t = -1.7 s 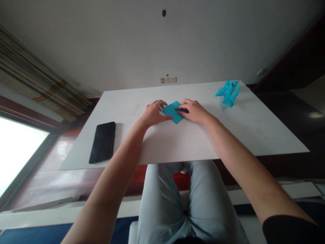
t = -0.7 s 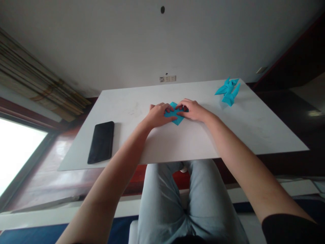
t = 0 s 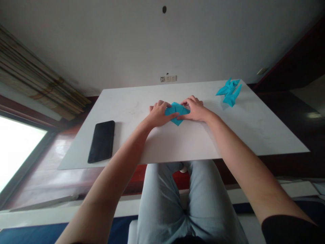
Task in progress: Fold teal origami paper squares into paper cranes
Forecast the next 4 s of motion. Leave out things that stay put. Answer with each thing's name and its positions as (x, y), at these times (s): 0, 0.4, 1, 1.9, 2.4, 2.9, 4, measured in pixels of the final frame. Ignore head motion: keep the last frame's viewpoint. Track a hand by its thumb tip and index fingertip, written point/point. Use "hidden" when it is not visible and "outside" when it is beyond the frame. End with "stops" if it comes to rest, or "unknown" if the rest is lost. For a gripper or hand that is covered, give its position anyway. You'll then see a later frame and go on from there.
teal origami paper: (177, 113) (176, 113) (178, 112) (174, 114) (175, 120) (180, 121) (181, 117)
left hand: (176, 116)/(170, 108) (172, 114)/(168, 108) (171, 104)/(172, 102) (173, 106)/(171, 104) (169, 107)/(169, 105) (174, 116)/(173, 116) (173, 112)/(168, 112)
right hand: (177, 118)/(180, 106) (178, 110)/(181, 107) (180, 103)/(179, 102) (178, 103)/(179, 97) (175, 107)/(177, 114) (176, 109)/(179, 115) unknown

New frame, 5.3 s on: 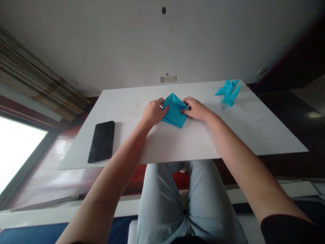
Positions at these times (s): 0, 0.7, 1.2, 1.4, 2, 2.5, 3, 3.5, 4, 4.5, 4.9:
left hand: (168, 107)/(165, 108) (169, 112)/(176, 105) (172, 116)/(173, 95) (172, 118)/(172, 96) (176, 111)/(175, 103) (174, 120)/(178, 113) (169, 116)/(169, 113) (168, 113)/(165, 114) (169, 108)/(167, 107) (174, 114)/(177, 113) (175, 116)/(178, 114)
right hand: (180, 112)/(181, 108) (181, 114)/(181, 105) (179, 107)/(182, 103) (183, 103)/(181, 99) (178, 110)/(177, 106) (182, 110)/(178, 96) (179, 111)/(183, 110) (183, 100)/(191, 103) (182, 103)/(184, 102) (181, 109)/(184, 104) (184, 106)/(185, 103)

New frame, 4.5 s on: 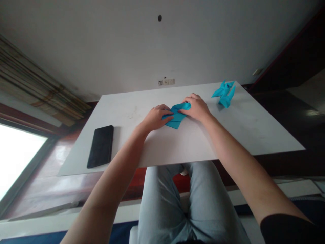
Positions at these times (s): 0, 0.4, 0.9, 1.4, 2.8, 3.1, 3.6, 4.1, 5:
teal origami paper: (177, 115) (178, 116) (177, 115) (179, 115) (179, 122) (178, 123) (171, 117) (171, 112) (171, 111)
left hand: (172, 117)/(175, 115) (173, 119)/(176, 117) (172, 119)/(174, 115) (173, 120)/(175, 113) (179, 128)/(175, 113) (179, 126)/(172, 117) (170, 113)/(165, 112) (171, 108)/(165, 106) (173, 106)/(171, 107)
right hand: (179, 111)/(182, 106) (182, 109)/(183, 106) (191, 102)/(190, 100) (186, 101)/(189, 97) (186, 88)/(179, 98) (179, 101)/(178, 99) (174, 115)/(177, 113) (174, 111)/(177, 105) (176, 101)/(175, 109)

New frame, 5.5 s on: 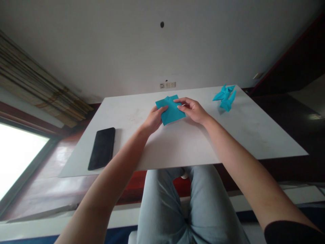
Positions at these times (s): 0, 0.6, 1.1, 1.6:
teal origami paper: (171, 110) (175, 108) (176, 116) (173, 114)
left hand: (168, 105)/(170, 102) (170, 107)/(170, 104) (171, 118)/(175, 114) (172, 119)/(175, 115)
right hand: (176, 107)/(173, 102) (179, 107)/(174, 100) (179, 111)/(177, 110) (181, 116)/(178, 114)

